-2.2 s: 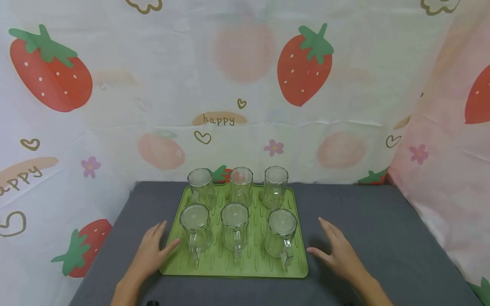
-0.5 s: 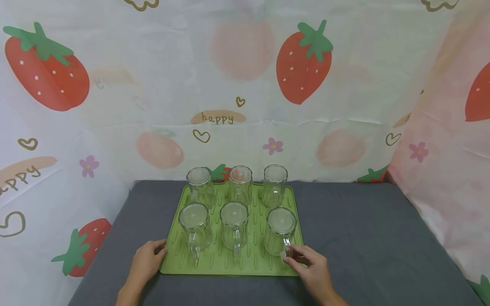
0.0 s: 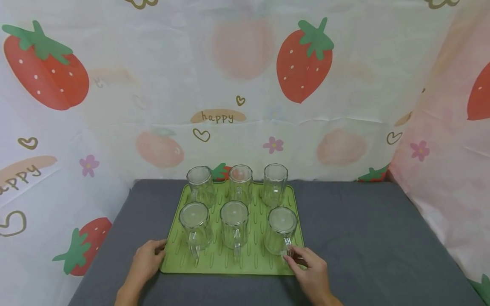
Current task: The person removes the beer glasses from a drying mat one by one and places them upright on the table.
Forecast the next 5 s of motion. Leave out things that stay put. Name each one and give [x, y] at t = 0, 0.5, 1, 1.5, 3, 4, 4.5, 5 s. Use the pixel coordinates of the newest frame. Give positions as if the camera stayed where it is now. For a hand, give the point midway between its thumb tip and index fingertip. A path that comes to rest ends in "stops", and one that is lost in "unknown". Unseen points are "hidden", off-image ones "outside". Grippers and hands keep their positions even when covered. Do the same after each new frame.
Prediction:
clear glass beer mug: [281, 232] [281, 231] [281, 232] [281, 231] [297, 215] [306, 194] [309, 190] [311, 189]
left hand: [169, 240] [172, 247] [172, 248] [172, 248] [172, 248] [173, 247] [170, 242] [164, 210]
right hand: [280, 246] [283, 244] [283, 244] [284, 243] [305, 224] [315, 210] [318, 206] [320, 205]

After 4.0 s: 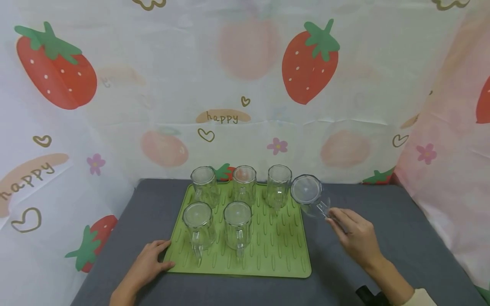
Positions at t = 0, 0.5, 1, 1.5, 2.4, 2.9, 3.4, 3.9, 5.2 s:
clear glass beer mug: [310, 196] [313, 192] [315, 191] [312, 189] [301, 193] [294, 199] [293, 200] [291, 194] [288, 202]
left hand: [176, 246] [173, 240] [168, 209] [196, 181] [263, 169] [281, 183] [282, 188] [277, 185] [273, 198]
right hand: [319, 212] [321, 208] [324, 207] [320, 207] [312, 210] [307, 215] [308, 214] [313, 206] [314, 196]

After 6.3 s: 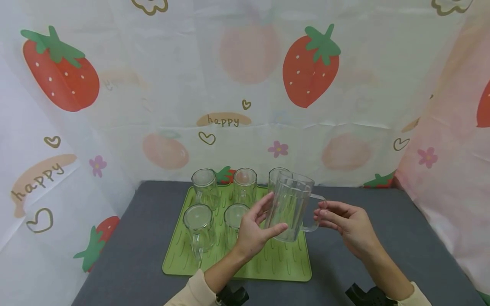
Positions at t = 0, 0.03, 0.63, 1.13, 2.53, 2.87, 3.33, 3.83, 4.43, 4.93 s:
clear glass beer mug: [291, 207] [291, 207] [298, 197] [315, 187] [325, 183] [326, 184] [325, 187] stops
left hand: [275, 203] [275, 203] [272, 199] [253, 194] [164, 213] [171, 227] [178, 237] [177, 241] stops
right hand: [311, 203] [311, 204] [318, 199] [330, 191] [332, 191] [332, 191] [330, 194] [330, 200] [337, 202] [300, 209]

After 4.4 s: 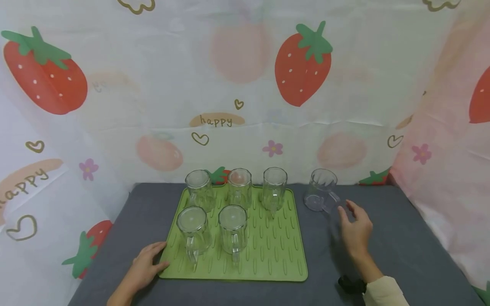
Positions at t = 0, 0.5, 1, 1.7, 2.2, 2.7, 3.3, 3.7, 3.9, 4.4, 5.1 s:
right hand: [332, 200] [296, 209] [263, 223] [238, 238] [229, 242] [230, 242] [240, 240] [241, 240] [242, 241] [245, 237] [253, 231]

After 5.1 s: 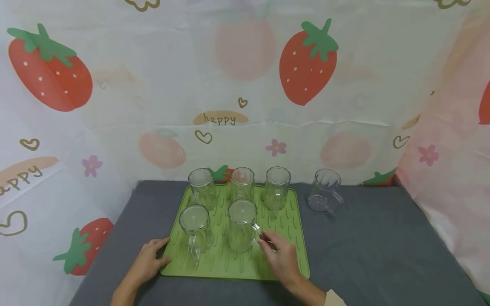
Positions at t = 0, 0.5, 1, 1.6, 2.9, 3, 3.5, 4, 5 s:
clear glass beer mug: [242, 225] [253, 214] [266, 199] [282, 185] [292, 175] [292, 175] [291, 177] [289, 178] [280, 184]
left hand: [174, 242] [174, 242] [174, 242] [174, 242] [177, 188] [182, 184] [208, 169] [229, 159] [265, 161]
right hand: [255, 230] [267, 219] [281, 206] [296, 195] [307, 190] [307, 191] [306, 193] [304, 193] [295, 202]

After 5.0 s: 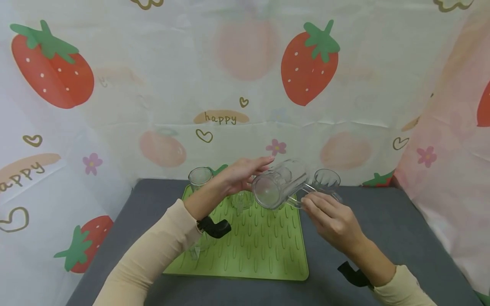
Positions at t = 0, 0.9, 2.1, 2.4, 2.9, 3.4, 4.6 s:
clear glass beer mug: [280, 184] [276, 187] [273, 185] [271, 193] [271, 197] [271, 198] [278, 190]
left hand: [265, 161] [271, 172] [259, 176] [258, 183] [258, 189] [258, 190] [262, 186]
right hand: [296, 201] [293, 202] [306, 188] [303, 189] [297, 192] [294, 192] [301, 189]

